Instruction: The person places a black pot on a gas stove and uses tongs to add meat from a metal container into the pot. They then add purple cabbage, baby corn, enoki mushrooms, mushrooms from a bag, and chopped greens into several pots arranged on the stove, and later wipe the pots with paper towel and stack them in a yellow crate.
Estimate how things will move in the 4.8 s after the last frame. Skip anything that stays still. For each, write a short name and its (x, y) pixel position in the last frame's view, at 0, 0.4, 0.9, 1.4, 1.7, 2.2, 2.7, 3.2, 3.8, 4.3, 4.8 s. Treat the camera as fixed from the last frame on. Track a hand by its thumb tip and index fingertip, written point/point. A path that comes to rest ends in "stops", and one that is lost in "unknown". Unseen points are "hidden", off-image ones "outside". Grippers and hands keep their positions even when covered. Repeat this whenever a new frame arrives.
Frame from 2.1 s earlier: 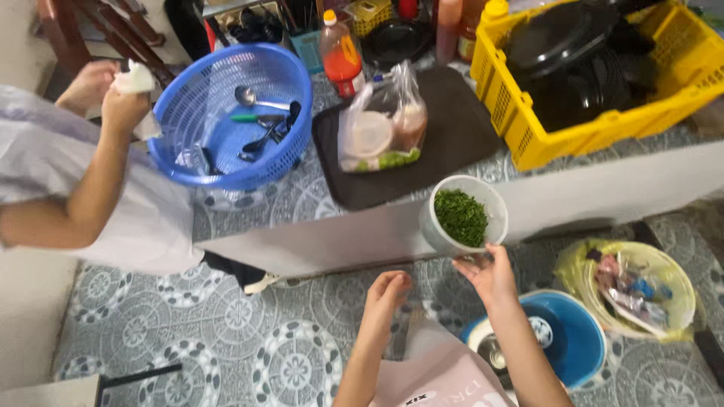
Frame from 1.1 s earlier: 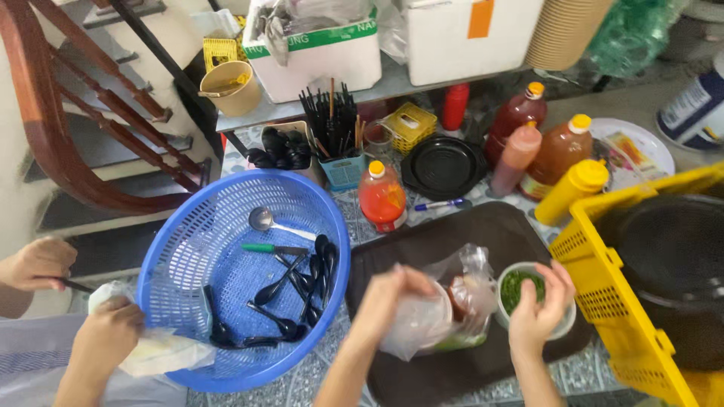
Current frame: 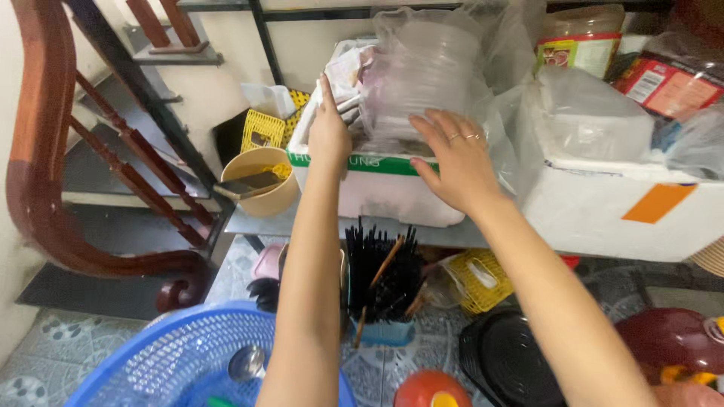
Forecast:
white and pink wiping cloth: (348, 68) (348, 68) (311, 89) outside hidden hidden hidden outside outside hidden hidden
left hand: (336, 123)/(322, 69) (345, 122)/(348, 111) (310, 121)/(310, 118) outside unknown
right hand: (416, 165)/(416, 125) (405, 174)/(411, 136) (404, 183)/(412, 132) outside unknown

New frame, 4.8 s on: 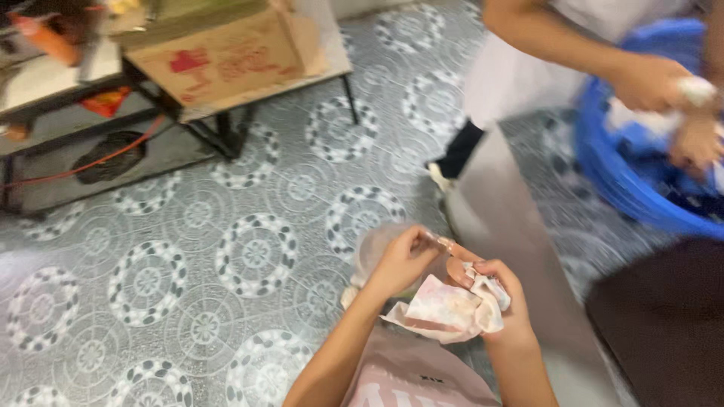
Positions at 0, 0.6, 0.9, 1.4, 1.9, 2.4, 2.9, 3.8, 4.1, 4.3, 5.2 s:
white and pink wiping cloth: (452, 308) (289, 142) (289, 87) (336, 73) (356, 28) (347, 12) (345, 13) (333, 161) (336, 267) (361, 335) outside
clear plastic bag of food containers: (382, 258) (247, 135) (257, 71) (286, 6) outside outside outside (297, 25) hidden hidden hidden
left hand: (436, 251)/(431, 243) (313, 140)/(314, 134) (306, 90)/(305, 87) (320, 24)/(322, 25) (338, 10)/(342, 10) (313, 5)/(319, 3) (304, 10)/(305, 13) (328, 152)/(334, 155) (347, 248)/(348, 254) (363, 308)/(365, 317) outside
right hand: (480, 263)/(447, 247) (297, 106)/(284, 101) (298, 58)/(288, 59) (356, 48)/(351, 53) (369, 9)/(361, 15) outside/(347, 2) outside/(346, 3) (357, 167)/(357, 163) (343, 295)/(352, 289) (351, 352)/(368, 366) outside

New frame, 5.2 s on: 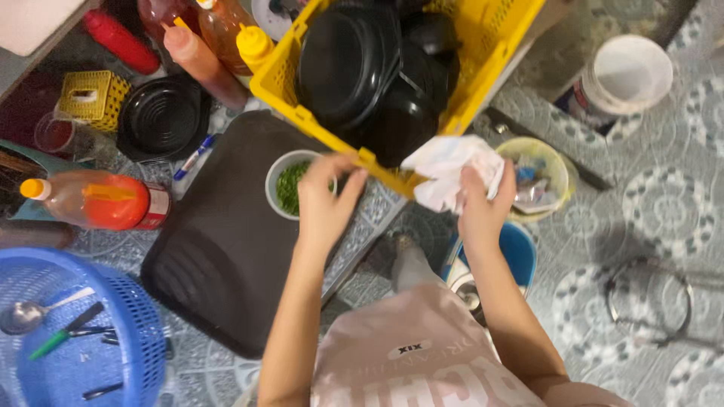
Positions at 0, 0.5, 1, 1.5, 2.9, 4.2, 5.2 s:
plastic tub of chopped greens: (296, 184) (296, 184) (296, 184) (296, 184) (296, 184) (218, 150) (81, 137)
white and pink wiping cloth: (455, 172) (429, 90) (417, 98) (416, 100) (318, 274) (284, 264) (284, 264)
small black pot: hidden hidden hidden hidden (280, 275) (272, 250) (258, 244)
large black dish: (348, 66) (340, 54) (329, 66) (348, 54) (353, 78) stops
orange sauce bottle with yellow cap: (100, 201) (100, 201) (100, 201) (100, 201) (100, 201) (100, 201) (82, 201)
left hand: (365, 178)/(358, 162) (395, 65)/(361, 27) (346, 66)/(327, 27) outside (260, 270)/(264, 273) (254, 241)/(249, 247) (109, 208)/(40, 217)
right hand: (463, 175)/(483, 156) (436, 90)/(445, 84) (424, 96)/(432, 90) (425, 99)/(432, 92) (319, 292)/(311, 264) (259, 180)/(256, 174) (139, 158)/(130, 154)

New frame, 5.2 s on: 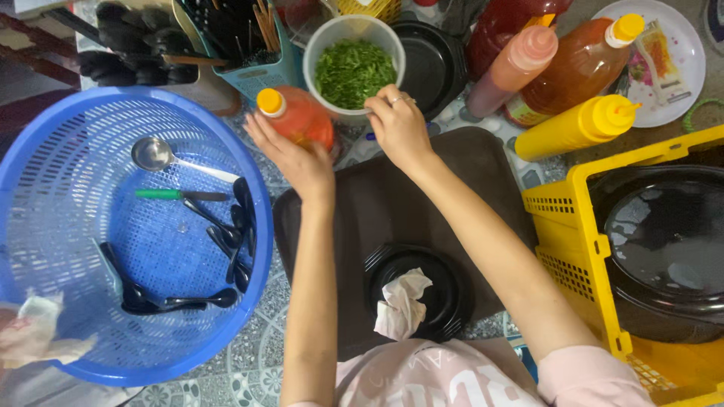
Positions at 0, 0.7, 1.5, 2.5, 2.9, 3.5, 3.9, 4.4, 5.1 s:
plastic tub of chopped greens: (353, 68) (325, 82) (329, 80) (331, 94) (316, 96) stops
white and pink wiping cloth: (403, 303) (403, 303) (403, 303) (403, 303) (400, 311) (423, 312) outside outside outside
small black pot: (416, 294) (416, 294) (416, 294) (416, 294) (409, 301) (463, 367) outside outside outside
orange sauce bottle with yellow cap: (296, 122) (281, 143) (281, 141) (281, 144) (268, 144) stops
left hand: (308, 141)/(258, 117) (267, 164)/(234, 127) (263, 165)/(233, 125) (272, 165)/(233, 138) (370, 266)/(358, 254) (421, 312)/(418, 299) (463, 381)/(459, 360) outside outside
right hand: (371, 116)/(369, 107) (341, 124)/(337, 117) (354, 109)/(348, 104) (365, 122)/(355, 110) (412, 299)/(413, 274) (415, 328)/(447, 307) outside outside outside

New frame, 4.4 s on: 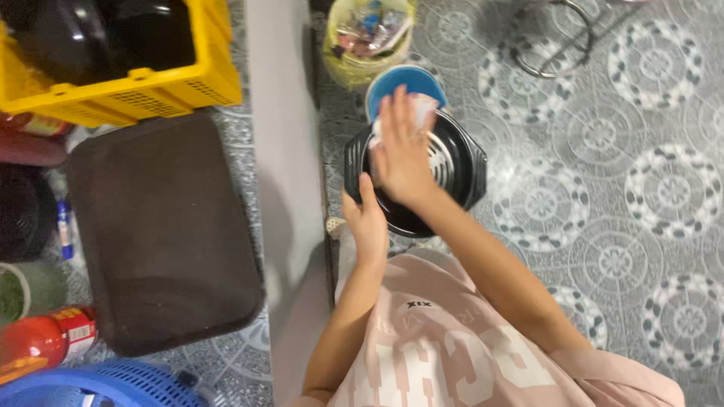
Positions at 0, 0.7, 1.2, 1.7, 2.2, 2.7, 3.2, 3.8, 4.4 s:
white and pink wiping cloth: (409, 115) (506, 176) (492, 227) (548, 168) (464, 162) (419, 102) (391, 114) (353, 92) (390, 119)
small black pot: (419, 170) (503, 213) (476, 188) (536, 215) (468, 226) (413, 174) (366, 85) (386, 87) (363, 92)
left hand: (361, 175)/(359, 165) (441, 201)/(441, 190) (414, 183)/(418, 174) (462, 191)/(469, 174) (417, 186)/(422, 191) (384, 135)/(388, 137) (305, 66)/(326, 72) (321, 82)/(343, 89) (317, 81)/(336, 85)
right hand: (377, 149)/(388, 102) (458, 193)/(475, 153) (458, 236)/(466, 196) (475, 172)/(484, 131) (455, 144)/(446, 135) (422, 95)/(416, 91) (400, 128)/(431, 90) (340, 117)/(356, 67) (381, 125)/(403, 87)

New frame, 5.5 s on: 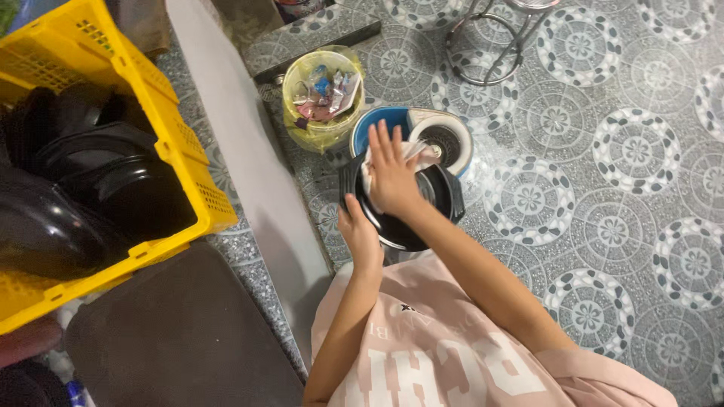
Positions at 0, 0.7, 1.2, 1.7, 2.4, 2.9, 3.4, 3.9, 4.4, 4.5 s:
white and pink wiping cloth: (398, 166) (369, 188) (393, 191) (388, 202) (376, 166) (364, 142) (371, 138) (374, 153) (386, 162) (377, 176)
small black pot: (403, 199) (376, 188) (362, 182) (363, 177) (386, 150) (375, 164) (365, 196) (347, 176) (340, 174) (337, 171)
left hand: (345, 196)/(351, 193) (324, 189)/(335, 181) (305, 185)/(313, 177) (312, 163)/(286, 156) (326, 170)/(346, 184) (321, 176)/(343, 193) (344, 182)/(353, 192) (321, 187)/(336, 206) (279, 205)/(304, 194) (276, 206)/(301, 189)
right hand: (371, 169)/(374, 130) (348, 203)/(338, 168) (379, 204)/(378, 185) (399, 207)/(390, 194) (359, 222)/(352, 191) (349, 190)/(340, 171) (360, 160)/(361, 126) (361, 184)/(366, 145) (392, 187)/(383, 164) (376, 204)/(363, 182)

